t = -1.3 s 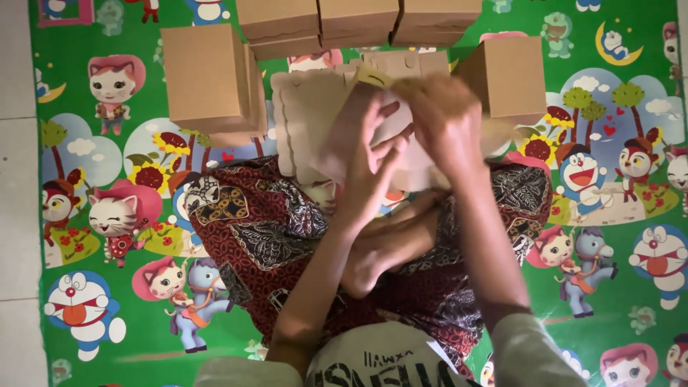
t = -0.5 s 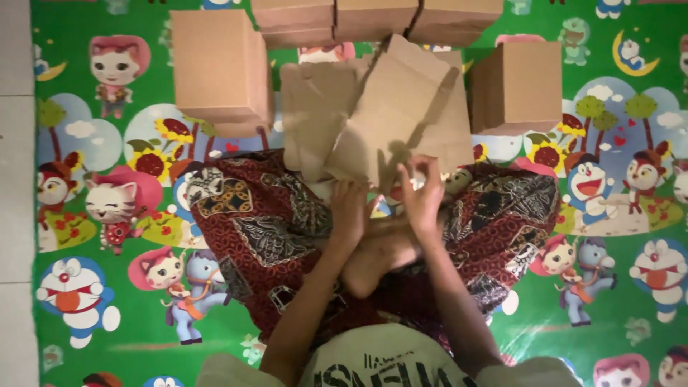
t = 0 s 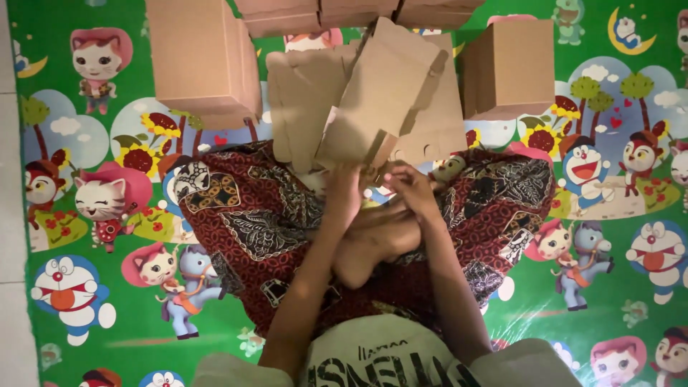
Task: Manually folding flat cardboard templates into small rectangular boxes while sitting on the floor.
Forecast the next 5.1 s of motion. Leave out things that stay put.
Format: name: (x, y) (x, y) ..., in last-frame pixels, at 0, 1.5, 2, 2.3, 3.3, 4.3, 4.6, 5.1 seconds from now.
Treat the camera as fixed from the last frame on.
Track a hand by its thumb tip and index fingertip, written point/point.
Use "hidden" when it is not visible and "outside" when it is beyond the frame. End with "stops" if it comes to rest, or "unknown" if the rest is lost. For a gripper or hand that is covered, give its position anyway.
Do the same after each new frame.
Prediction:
brown cardboard box template: (381, 97) (373, 106) (346, 106) (353, 102) (357, 108) (356, 108) (362, 97) (362, 105)
left hand: (368, 177)/(365, 167) (394, 192)/(387, 192) (383, 169)/(376, 169) (392, 170)/(389, 161) (388, 174)/(383, 163) (382, 157)/(386, 143) (395, 109)/(386, 112) (386, 114)/(387, 105)
right hand: (381, 177)/(387, 172) (410, 169)/(410, 157) (403, 171)/(401, 170) (398, 167)/(395, 164) (394, 173)/(396, 171) (393, 184)/(390, 176) (391, 171)/(390, 163) (409, 141)/(408, 138)

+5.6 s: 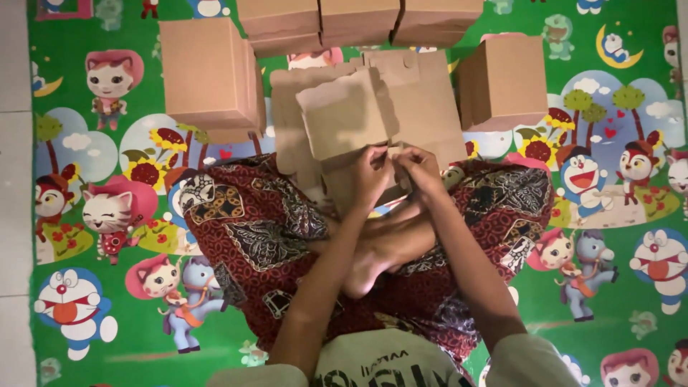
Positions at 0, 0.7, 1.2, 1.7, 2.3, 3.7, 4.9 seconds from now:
brown cardboard box template: (349, 140) (349, 142) (363, 140) (360, 142) (357, 142) (362, 134) (368, 146)
left hand: (391, 159)/(389, 149) (389, 157)/(382, 149) (390, 161)/(390, 151) (318, 162)/(327, 148) (321, 172)/(324, 161) (368, 169)/(358, 169) (385, 187)/(379, 183)
right hand: (397, 162)/(395, 160) (393, 169)/(393, 168) (390, 164)/(394, 159) (381, 168)/(386, 176) (391, 171)/(393, 175) (390, 119)/(397, 117) (409, 166)/(412, 171)

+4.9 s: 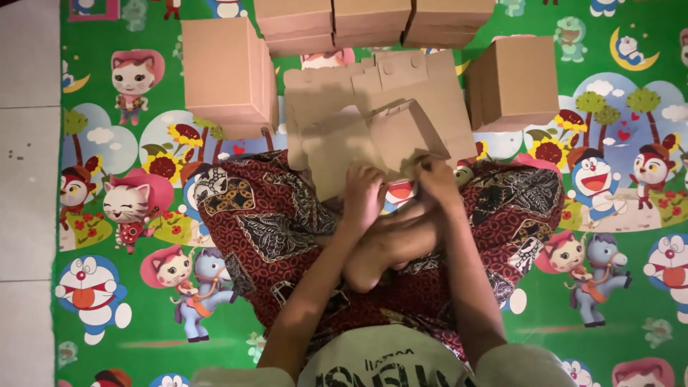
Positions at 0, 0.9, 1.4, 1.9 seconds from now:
left hand: (391, 186)/(385, 182) (390, 176)/(387, 176) (388, 177)/(388, 168) (393, 178)/(390, 167)
right hand: (414, 166)/(418, 171) (401, 179)/(403, 180) stops

